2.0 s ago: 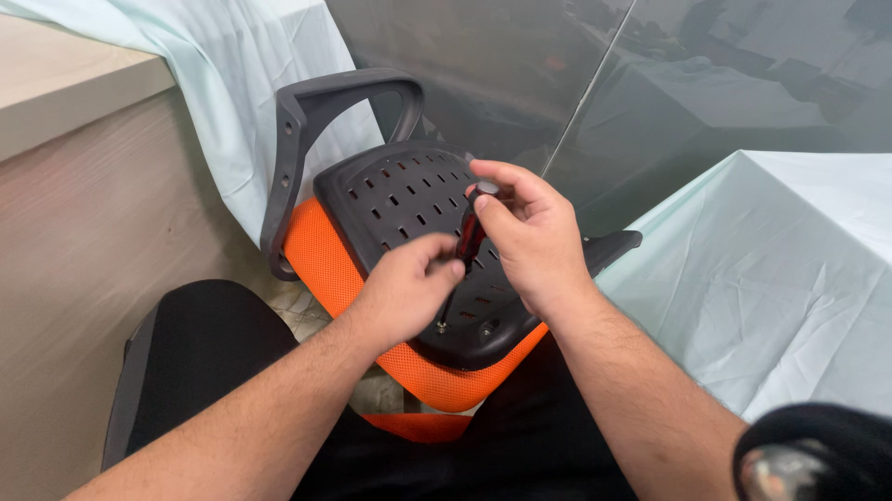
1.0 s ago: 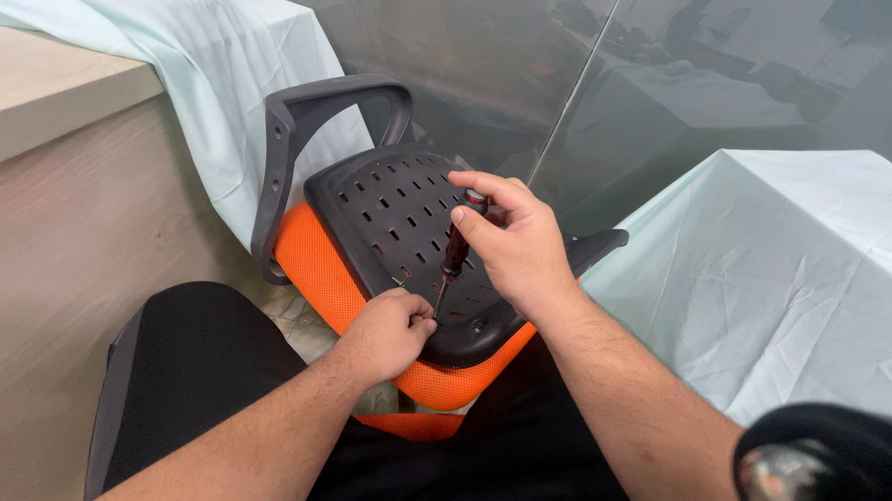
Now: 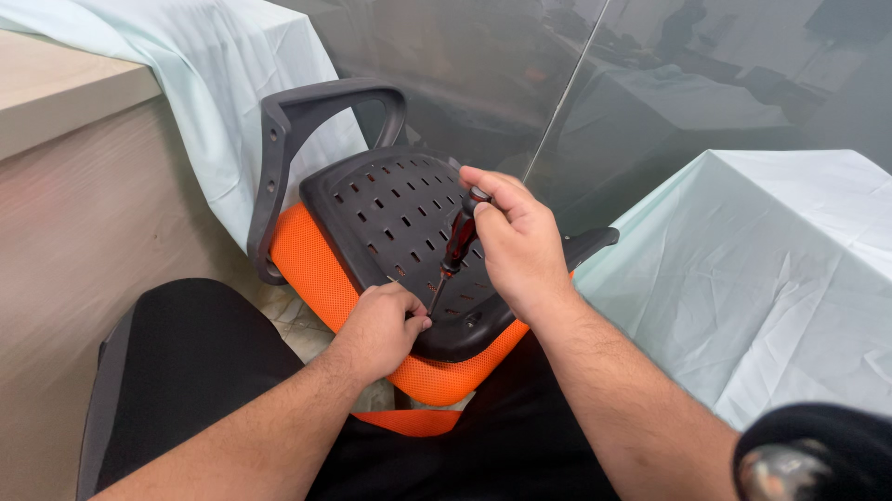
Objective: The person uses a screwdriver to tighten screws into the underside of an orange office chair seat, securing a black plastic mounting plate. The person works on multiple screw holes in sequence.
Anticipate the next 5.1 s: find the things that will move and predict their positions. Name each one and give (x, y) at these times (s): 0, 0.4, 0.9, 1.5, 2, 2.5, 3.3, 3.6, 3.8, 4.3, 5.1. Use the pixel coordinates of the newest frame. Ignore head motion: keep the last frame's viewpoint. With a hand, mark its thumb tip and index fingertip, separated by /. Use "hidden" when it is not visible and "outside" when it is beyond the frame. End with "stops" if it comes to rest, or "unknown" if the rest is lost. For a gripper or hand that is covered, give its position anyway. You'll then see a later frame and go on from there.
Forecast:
left hand: (426, 324)/(418, 324) (429, 322)/(419, 323) (429, 325)/(425, 323) (431, 327)/(427, 321) (454, 252)/(460, 246) (464, 251)/(455, 243) (470, 260)/(455, 249) (474, 261)/(455, 247) (468, 258)/(466, 246) (473, 258)/(459, 245) (469, 253)/(467, 244)
right hand: (478, 203)/(459, 173) (475, 201)/(459, 173) (464, 217)/(456, 186) (477, 204)/(458, 179) (474, 210)/(469, 174) (474, 199)/(470, 185) (467, 200)/(460, 186) (473, 199)/(464, 187) (483, 199)/(462, 185) (469, 197)/(463, 187) (494, 203)/(463, 188)

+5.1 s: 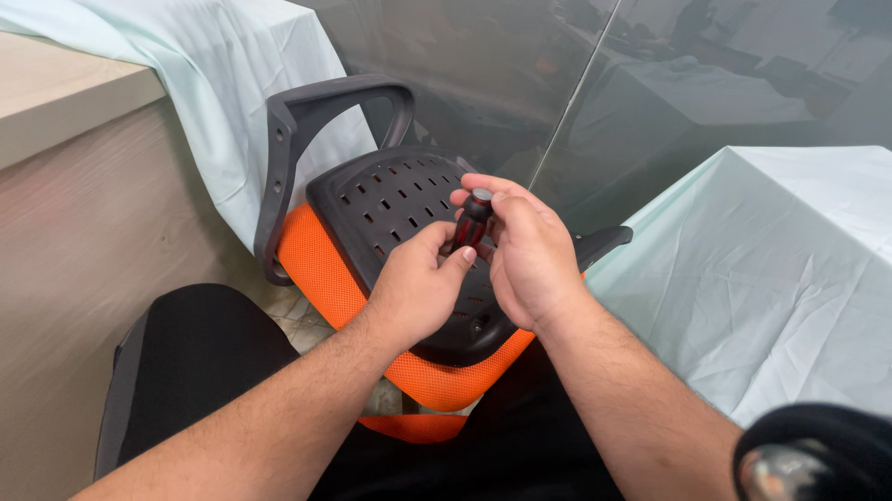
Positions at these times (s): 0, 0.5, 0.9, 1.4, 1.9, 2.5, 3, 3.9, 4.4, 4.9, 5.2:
red and black screwdriver: (467, 237) (464, 240) (465, 240) (462, 237) (460, 240) (464, 248) (460, 249) (452, 252) (461, 262) stops
left hand: (474, 251)/(472, 243) (483, 255)/(459, 239) (477, 259)/(463, 246) (462, 246)/(469, 239) (470, 259)/(456, 249) (465, 277)/(460, 263) (434, 326)/(429, 326) (431, 322)/(431, 323) (428, 323)/(431, 321) (414, 312)/(429, 309) (422, 314)/(422, 298)
right hand: (499, 201)/(468, 186) (478, 194)/(467, 189) (476, 193)/(471, 187) (489, 195)/(465, 191) (470, 194)/(470, 185) (485, 195)/(467, 188) (484, 203)/(459, 177) (459, 216)/(452, 194) (460, 216)/(456, 197) (463, 221)/(458, 199) (464, 234)/(455, 197)

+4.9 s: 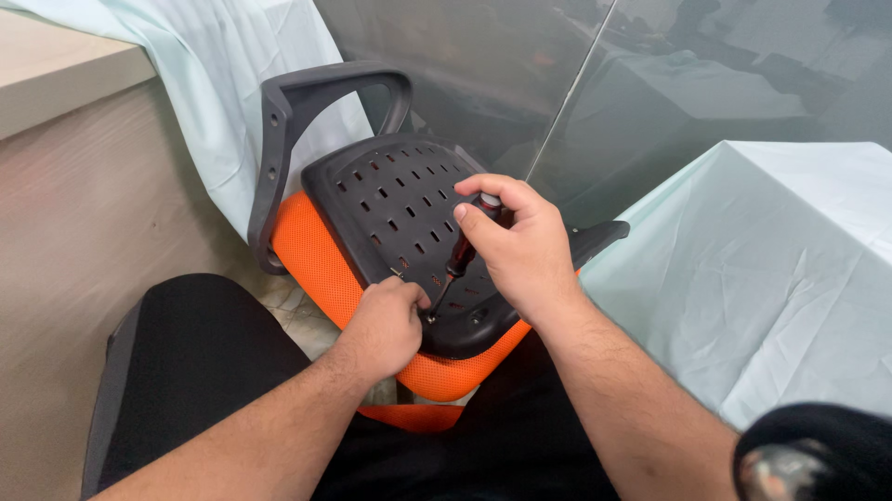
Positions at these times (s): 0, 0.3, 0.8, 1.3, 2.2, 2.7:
red and black screwdriver: (461, 255) (456, 258) (464, 255) (480, 246) (517, 235) (513, 235)
left hand: (411, 307)/(425, 304) (418, 309)/(419, 292) (405, 286)/(395, 280) (422, 284)/(420, 287) (461, 315)/(475, 311) (462, 315)/(471, 314)
right hand: (462, 215)/(458, 193) (463, 229)/(454, 191) (466, 221)/(466, 182) (486, 211)/(491, 171) (532, 195)/(541, 159) (531, 195)/(534, 155)

